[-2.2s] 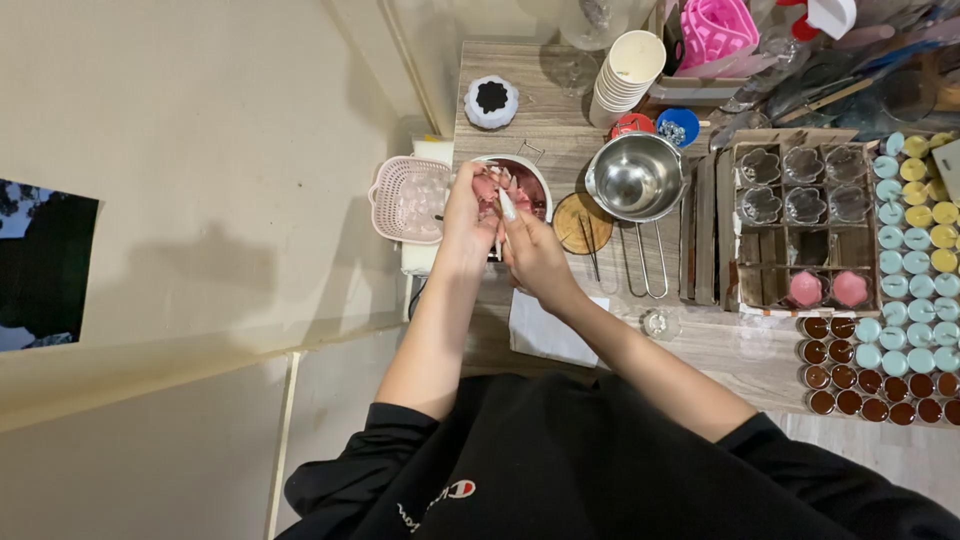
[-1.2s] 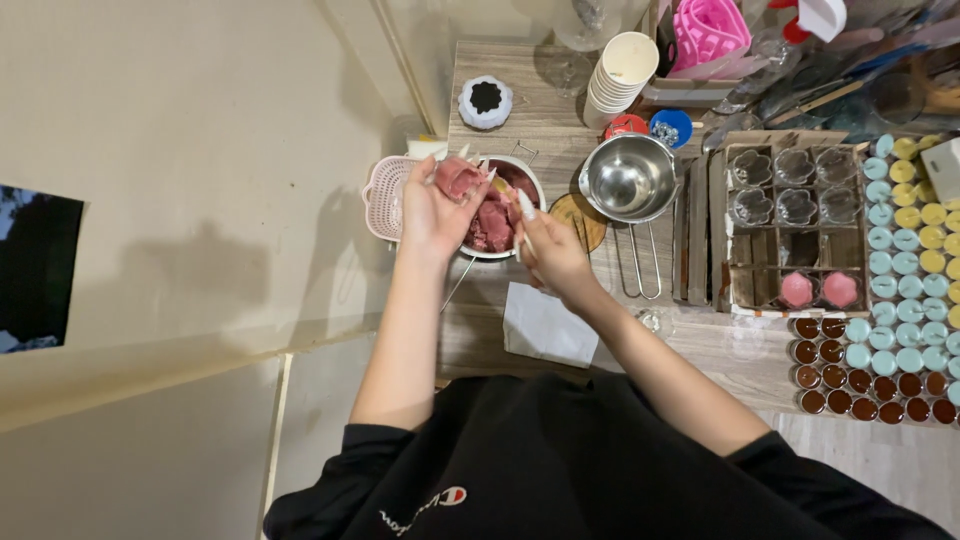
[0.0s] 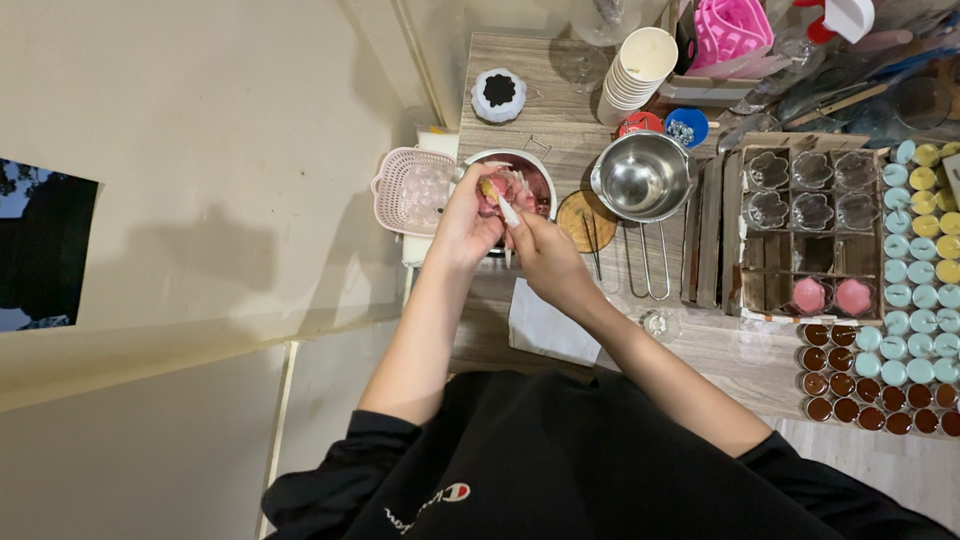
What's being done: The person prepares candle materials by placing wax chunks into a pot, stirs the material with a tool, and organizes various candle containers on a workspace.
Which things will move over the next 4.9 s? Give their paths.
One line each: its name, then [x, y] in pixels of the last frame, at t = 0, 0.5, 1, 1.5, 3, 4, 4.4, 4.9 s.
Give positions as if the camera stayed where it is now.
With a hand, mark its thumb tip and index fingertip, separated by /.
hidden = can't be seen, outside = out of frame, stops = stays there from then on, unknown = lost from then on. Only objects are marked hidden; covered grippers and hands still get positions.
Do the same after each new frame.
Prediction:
small gold spoon: [497, 199] [488, 187] [499, 175] [497, 179] [514, 193] [524, 193] [508, 212] [510, 215]
flower-shaped glass candle cup: [497, 191] [487, 185] [495, 177] [494, 181] [499, 175] [469, 187] [489, 197] [500, 206]
left hand: [493, 164]/[504, 181] [480, 157]/[484, 178] [489, 149]/[496, 157] [483, 152]/[493, 160] [490, 150]/[495, 155] [442, 163]/[466, 155] [464, 166]/[494, 178] [480, 179]/[503, 191]
right hand: [514, 221]/[510, 242] [502, 204]/[498, 229] [513, 188]/[508, 223] [511, 188]/[506, 220] [522, 185]/[520, 214] [544, 225]/[538, 223] stops

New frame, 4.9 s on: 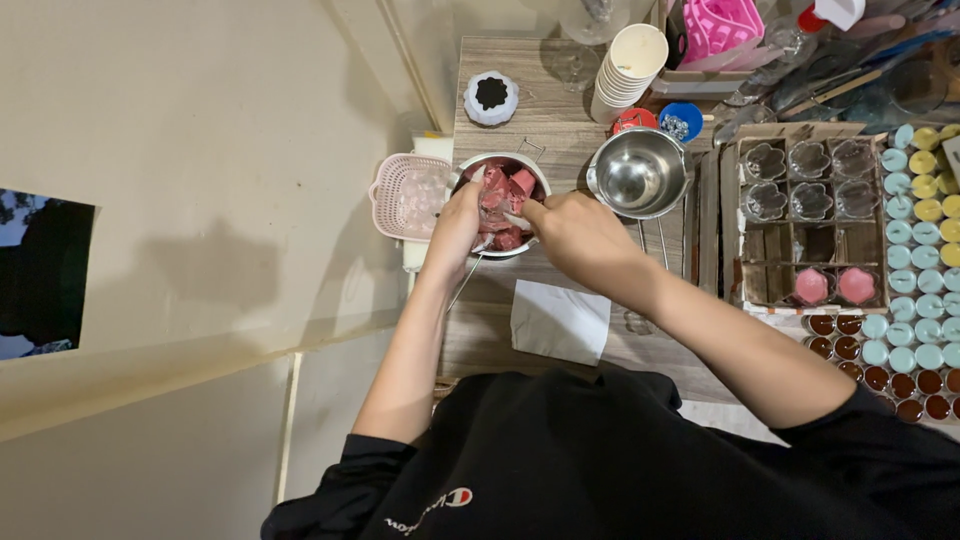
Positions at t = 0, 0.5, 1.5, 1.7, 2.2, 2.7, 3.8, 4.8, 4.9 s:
small gold spoon: [507, 214] [506, 221] [500, 213] [502, 213] [496, 216] [499, 222] [504, 217] [531, 217] [532, 215]
flower-shaped glass candle cup: [497, 206] [491, 210] [474, 206] [476, 203] [471, 210] [479, 214] [480, 217] [466, 219] [462, 219]
left hand: [476, 180]/[499, 191] [468, 185]/[492, 198] [451, 183]/[479, 193] [451, 183]/[477, 195] [444, 182]/[473, 205] [459, 186]/[477, 212] [453, 191]/[468, 208] [439, 207]/[460, 199] [433, 203]/[457, 196]
right hand: [542, 225]/[531, 216] [546, 238]/[533, 219] [524, 229]/[524, 220] [526, 227]/[527, 218] [523, 231]/[522, 221] [520, 236]/[517, 223] [539, 232]/[539, 232] [546, 224]/[552, 226] [547, 222]/[551, 222]

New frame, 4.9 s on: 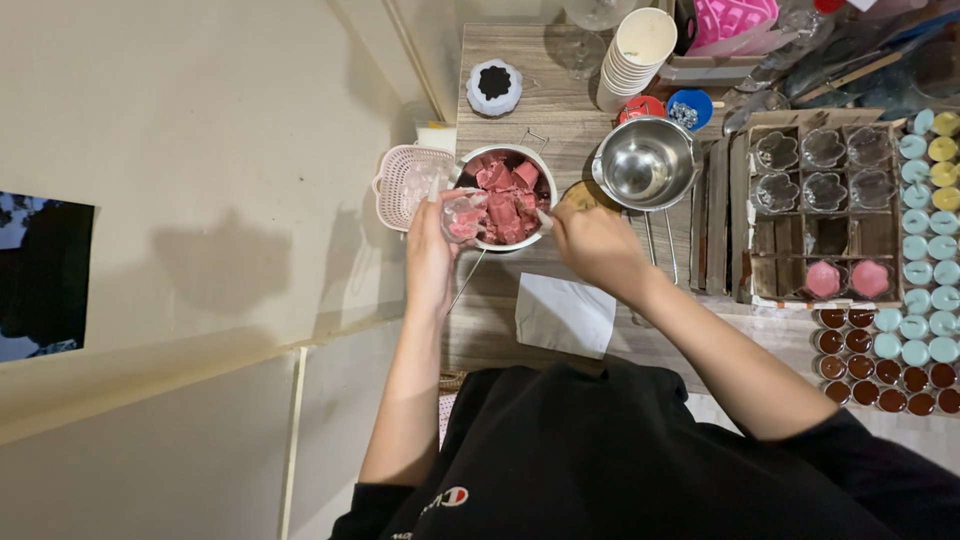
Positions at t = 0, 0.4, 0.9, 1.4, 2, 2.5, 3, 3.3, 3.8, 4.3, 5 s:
small gold spoon: [537, 213] [491, 238] [488, 240] [498, 229] [509, 216] [508, 224] [494, 241] [494, 240] [491, 237] [516, 205] [503, 225]
flower-shaped glass candle cup: [465, 218] [475, 215] [476, 216] [473, 214] [436, 197] [439, 214] [481, 223] [481, 225] [474, 231] [457, 226] [460, 222]
left hand: [435, 202]/[460, 194] [447, 205]/[468, 190] [454, 204]/[463, 192] [455, 211]/[456, 210] [428, 206]/[418, 207] [402, 206]/[424, 191] [444, 208]/[482, 199] [450, 209]/[485, 203] [453, 214]/[472, 222] [428, 213]/[445, 219] [424, 210]/[450, 202]
right hand: [552, 220]/[556, 219] [511, 249]/[517, 248] [509, 257]/[517, 253] [510, 259]/[509, 250] [523, 229]/[530, 232] [532, 238]/[532, 244] [521, 252]/[523, 246] [524, 256]/[521, 246] [522, 260]/[518, 251] [533, 221]/[538, 221] [540, 245]/[538, 249]

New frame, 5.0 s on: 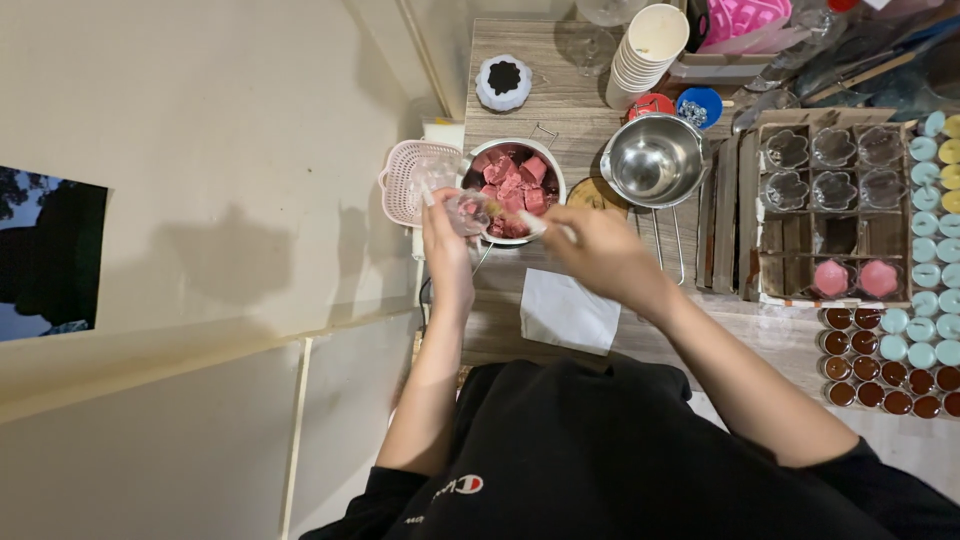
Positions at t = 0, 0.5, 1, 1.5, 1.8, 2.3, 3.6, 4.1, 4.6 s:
small gold spoon: [511, 216] [503, 228] [528, 197] [527, 223] [545, 215] [507, 233] [899, 267] outside outside
flower-shaped glass candle cup: [468, 213] [491, 215] [464, 213] [454, 227] [474, 221] [479, 203] [786, 213] [848, 222] hidden
flower-shaped glass candle cup: [831, 278] [831, 278] [831, 278] [831, 278] [831, 278] [831, 278] [831, 278] [831, 278] [836, 257]
left hand: [432, 200]/[458, 194] [459, 200]/[486, 195] [440, 205]/[452, 195] [409, 207]/[450, 201] [432, 197]/[474, 197] [436, 187]/[470, 180] [789, 245]/[803, 186] [851, 260]/[871, 194] [855, 290]/[897, 243]
right hand: [548, 236]/[545, 241] [517, 246]/[530, 244] [543, 216]/[553, 221] [547, 234]/[552, 256] [575, 240]/[569, 252] [534, 259]/[544, 262] [886, 314]/[866, 306] outside/[934, 325] outside

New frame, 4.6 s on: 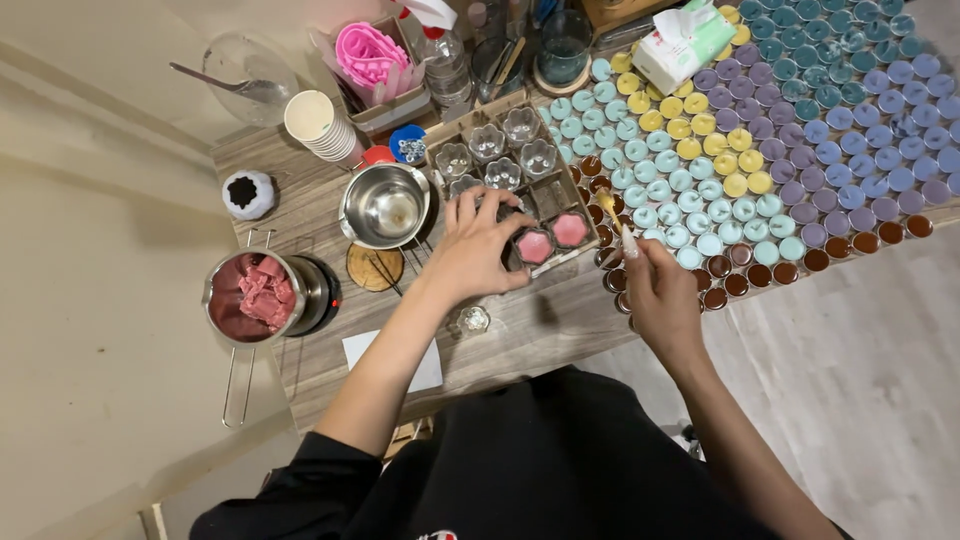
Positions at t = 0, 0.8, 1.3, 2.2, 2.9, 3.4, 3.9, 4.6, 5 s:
small gold spoon: [615, 218] [602, 228] [553, 232] [351, 348] [252, 375] [232, 378] [219, 376] [172, 366] [171, 381]
flower-shaped glass candle cup: [533, 246] [536, 239] [407, 329] [347, 331] [294, 344] [285, 345] [262, 345] [230, 331] [235, 334]
left hand: [522, 280]/[529, 228] [531, 262]/[538, 222] [424, 338]/[395, 316] [288, 337]/[327, 319] [224, 347]/[253, 338] [209, 344]/[240, 335] [193, 341]/[201, 355] [149, 335]/[181, 317] [156, 333]/[188, 320]
right hand: [632, 251]/[619, 257] [621, 256]/[610, 263] [576, 262]/[572, 256] [359, 374]/[362, 357] [277, 398]/[282, 418] [253, 398]/[262, 423] [232, 370]/[236, 404] [201, 387]/[205, 402] [195, 402]/[208, 413]

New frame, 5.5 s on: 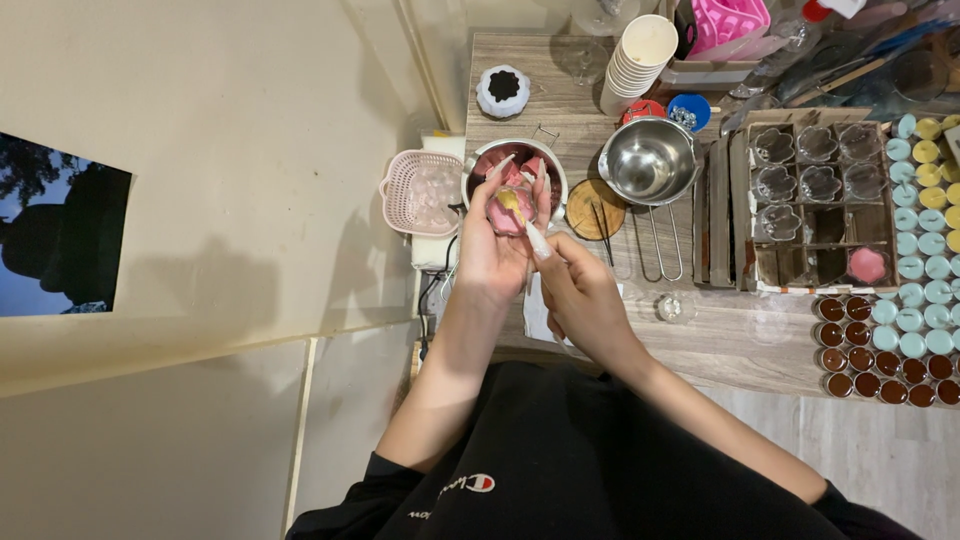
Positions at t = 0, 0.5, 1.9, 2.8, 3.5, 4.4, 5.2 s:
small gold spoon: [519, 216] [518, 236] [495, 203] [502, 196] [510, 203] [511, 202] [502, 197]
flower-shaped glass candle cup: [510, 210] [521, 217] [499, 195] [494, 181] [496, 176] [497, 175] [494, 184]
left hand: [494, 172]/[519, 173] [519, 180]/[534, 188] [492, 170]/[492, 152] [473, 155]/[473, 143] [482, 144]/[496, 159] [489, 146]/[498, 153] [484, 150]/[486, 163]
right hand: [542, 251]/[531, 270] [548, 266]/[544, 257] [510, 218]/[508, 227] [501, 175]/[503, 205] [523, 208]/[516, 239] [524, 207]/[516, 237] [522, 230]/[520, 251]

